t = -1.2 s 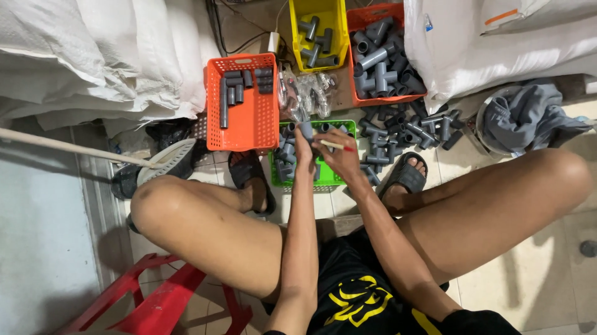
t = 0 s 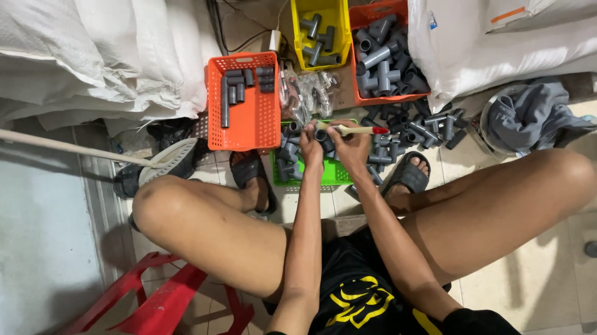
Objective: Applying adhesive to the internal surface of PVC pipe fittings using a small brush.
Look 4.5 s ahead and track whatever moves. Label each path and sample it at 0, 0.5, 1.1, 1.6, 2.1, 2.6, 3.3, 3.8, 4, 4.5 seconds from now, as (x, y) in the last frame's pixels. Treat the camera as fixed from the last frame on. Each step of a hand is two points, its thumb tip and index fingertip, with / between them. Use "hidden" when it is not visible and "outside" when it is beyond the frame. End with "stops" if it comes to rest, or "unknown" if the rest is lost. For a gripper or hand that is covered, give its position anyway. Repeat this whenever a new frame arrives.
small brush with red-tipped wooden handle: (357, 130) (364, 128) (356, 132) (349, 127) (358, 125) (361, 125) (355, 141) (370, 132) (377, 135) (367, 132)
gray PVC tee fitting: (323, 139) (322, 128) (316, 131) (316, 127) (321, 135) (315, 132) (319, 130) (324, 124) (325, 119) (332, 129)
left hand: (312, 123)/(317, 120) (311, 119)/(321, 118) (311, 121)/(315, 129) (309, 123)/(310, 124) (327, 115)/(327, 121) (308, 119)/(319, 128) (308, 117)/(316, 117) (318, 108)/(326, 104) (322, 110)/(324, 106) (324, 111)/(323, 109)
right hand: (328, 125)/(330, 122) (336, 123)/(342, 119) (330, 127)/(336, 122) (324, 133)/(327, 128) (332, 126)/(335, 126) (333, 124)/(336, 120) (330, 127)/(336, 122) (338, 124)/(345, 123) (354, 118)/(361, 116) (336, 120)/(343, 114)

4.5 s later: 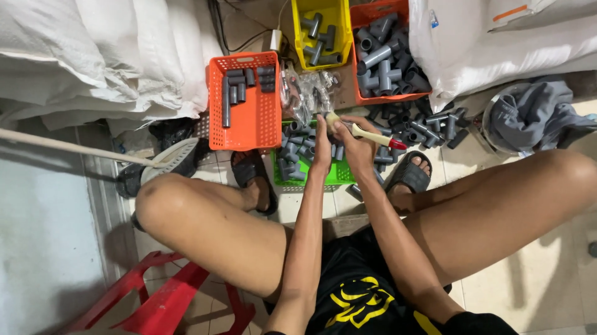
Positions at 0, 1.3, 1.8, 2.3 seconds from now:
small brush with red-tipped wooden handle: (366, 134) (362, 130) (364, 136) (340, 141)
gray PVC tee fitting: (330, 130) (318, 131) (325, 133) (312, 131)
left hand: (322, 113)/(321, 111) (312, 119)/(322, 120) (323, 120)/(326, 130) (298, 121)/(300, 120)
right hand: (335, 122)/(341, 116) (336, 131)/(338, 127) (340, 126)/(342, 123) (317, 148)/(316, 140)

